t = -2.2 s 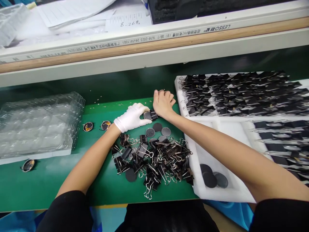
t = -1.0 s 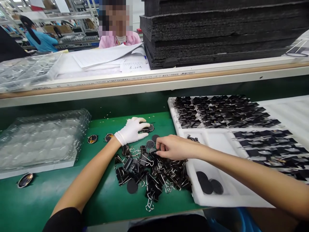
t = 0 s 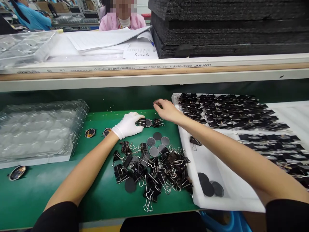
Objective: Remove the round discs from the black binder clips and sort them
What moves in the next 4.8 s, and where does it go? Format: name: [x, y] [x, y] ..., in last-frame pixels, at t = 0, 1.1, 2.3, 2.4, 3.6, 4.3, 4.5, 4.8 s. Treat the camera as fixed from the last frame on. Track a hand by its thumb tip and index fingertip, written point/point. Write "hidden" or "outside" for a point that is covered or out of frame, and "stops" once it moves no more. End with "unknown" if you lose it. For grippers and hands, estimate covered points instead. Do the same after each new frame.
round part with gray disc cover: [148, 122] [151, 122] [228, 133] [228, 132] [225, 136] stops
black binder clip: [141, 122] [146, 122] [217, 133] [217, 133] [219, 136] stops
black binder clip: [157, 122] [156, 123] [235, 133] [235, 133] [232, 135] stops
round black and orange watch part: [107, 132] [107, 132] [107, 132] [107, 132] [134, 124] [145, 126] stops
left hand: [142, 126]/[144, 118] [148, 123]/[148, 119] [151, 118]/[150, 121] [151, 117]/[151, 121] [137, 129]/[133, 122] [149, 131]/[145, 123] stops
right hand: [155, 106]/[153, 105] [159, 96]/[153, 102] [230, 135]/[227, 130] [231, 136]/[228, 129] unknown

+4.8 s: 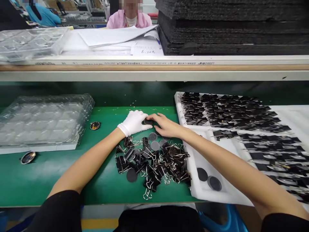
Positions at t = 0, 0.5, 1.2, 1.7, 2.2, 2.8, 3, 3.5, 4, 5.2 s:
round black and orange watch part: [146, 122] [146, 122] [141, 120] [146, 124] [149, 123] [146, 125] [146, 125] [143, 121] [144, 122] [164, 129]
dark gray round disc: [147, 121] [146, 121] [141, 119] [146, 123] [149, 122] [146, 124] [146, 125] [143, 121] [144, 121] [164, 128]
black binder clip: hidden [144, 142] [153, 120] [153, 121] [154, 121] [146, 119] [144, 120] [139, 121] [140, 122] [157, 130]
black binder clip: hidden hidden hidden hidden hidden hidden [150, 149] [154, 118] [153, 122] [171, 128]
left hand: [150, 126]/[146, 119] [147, 126]/[149, 120] [145, 124]/[142, 117] [150, 129]/[143, 122] [153, 127]/[146, 121] [148, 122]/[142, 115] [146, 125]/[149, 120] [145, 128]/[140, 120] [145, 127]/[140, 119] [164, 119]/[156, 127]
right hand: [157, 126]/[146, 121] [146, 140]/[144, 141] [150, 108]/[157, 112] [151, 102]/[151, 102] [156, 103]/[156, 103] [143, 129]/[145, 128] [144, 156]/[145, 152] [153, 118]/[149, 114] [149, 103]/[151, 102] [163, 131]/[161, 127]

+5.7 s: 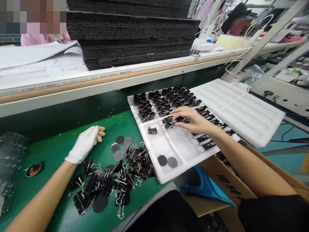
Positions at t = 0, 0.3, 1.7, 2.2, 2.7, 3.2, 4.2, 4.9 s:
round black and orange watch part: [34, 169] [34, 169] [97, 140] [100, 139] [101, 140] [101, 140] [99, 140] [102, 135]
dark gray round disc: [172, 162] [172, 162] [167, 155] [106, 137] [102, 139] [103, 139] [101, 139] [104, 135]
black binder clip: hidden hidden hidden hidden hidden [89, 170] [109, 133] [108, 133]
left hand: [99, 126]/[104, 130] [101, 128]/[105, 132] [104, 143]/[100, 136] [108, 142]/[102, 136] [107, 142]/[102, 136] [104, 142]/[103, 136] [105, 142]/[101, 137] [106, 138]/[106, 131]
right hand: [173, 124]/[171, 123] [176, 123]/[174, 123] [161, 154]/[162, 152] [104, 137]/[105, 134] [100, 140]/[105, 132] [96, 170]/[92, 168] [96, 114]/[102, 116] [105, 116]/[108, 115]

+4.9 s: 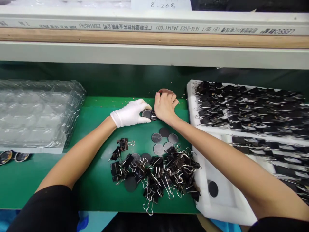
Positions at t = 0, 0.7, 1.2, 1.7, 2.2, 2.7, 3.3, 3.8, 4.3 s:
round black and orange watch part: [147, 114] [146, 114] [146, 114] [144, 111] [145, 118] [148, 119] [148, 118] [158, 121] [281, 164]
dark gray round disc: [147, 113] [146, 113] [146, 113] [144, 111] [145, 118] [148, 119] [148, 118] [158, 120] [283, 163]
black binder clip: [154, 115] [142, 111] [138, 113] [136, 111] [136, 116] [140, 118] [140, 118] [151, 123] [260, 161]
black binder clip: [124, 144] [124, 144] [137, 145] [155, 121] [155, 118] [155, 119] [155, 118] [165, 119] [302, 170]
left hand: [150, 120]/[151, 111] [141, 119]/[143, 103] [141, 120]/[143, 103] [142, 116]/[141, 107] [141, 124]/[140, 115] [144, 125]/[144, 115] [146, 123]/[145, 115] [154, 118]/[145, 125] [152, 110]/[152, 115]
right hand: [158, 93]/[159, 92] [134, 134]/[128, 132] [140, 150]/[137, 145] [154, 122]/[151, 118] [154, 96]/[156, 93] [157, 97]/[156, 96] [159, 93]/[155, 94] [161, 123]/[161, 118] [284, 172]/[274, 160]

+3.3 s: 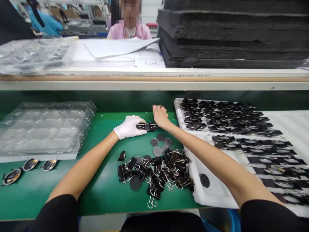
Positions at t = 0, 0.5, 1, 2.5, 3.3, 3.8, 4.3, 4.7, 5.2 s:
round black and orange watch part: [147, 127] [155, 126] [242, 149] hidden hidden hidden hidden hidden hidden
dark gray round disc: [147, 126] [155, 126] [242, 148] hidden hidden hidden hidden hidden hidden
black binder clip: [141, 126] [150, 127] [230, 150] hidden hidden hidden hidden hidden hidden
black binder clip: [153, 127] [160, 125] [254, 151] hidden hidden hidden hidden hidden hidden
round black and orange watch part: [49, 165] [49, 165] [49, 165] [49, 165] [101, 165] [118, 149] [130, 137] [139, 129] [143, 126]
round black and orange watch part: [30, 164] [30, 164] [30, 164] [30, 164] [93, 156] [100, 146] [105, 138] stops
round black and orange watch part: [12, 176] hidden hidden [12, 177] hidden hidden [99, 148] stops
dark gray round disc: [205, 180] [205, 180] [205, 180] hidden hidden hidden hidden [140, 126] [143, 125]
left hand: [146, 131]/[145, 124] [152, 123]/[146, 131] [150, 119]/[151, 124] [41, 172]/[19, 167] [106, 169]/[104, 161] [126, 146]/[118, 140] [144, 135]/[137, 122] [143, 134]/[140, 120] [140, 130]/[141, 120]
right hand: [154, 107]/[151, 108] [157, 128]/[157, 124] [245, 154]/[238, 148] unknown

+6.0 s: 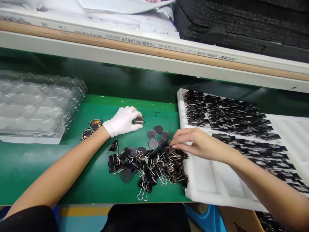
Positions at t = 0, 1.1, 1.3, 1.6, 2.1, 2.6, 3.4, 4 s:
black binder clip: [171, 149] [148, 119] [148, 118] [148, 118] [145, 116] [141, 117] [136, 120] [133, 116]
black binder clip: hidden hidden hidden hidden hidden [147, 158] [150, 121] [149, 116]
left hand: [141, 125]/[140, 118] [142, 125]/[138, 116] [145, 125]/[141, 115] [147, 124]/[143, 114] [145, 125]/[143, 111] [140, 135]/[143, 114] [141, 125]/[138, 115] [135, 120]/[133, 113]
right hand: [174, 146]/[170, 149] [147, 97]/[149, 93] [149, 98]/[150, 93] [149, 97]/[150, 94] [153, 144]/[152, 138] [148, 156]/[151, 158] [154, 119]/[149, 116] [149, 117]/[149, 114]

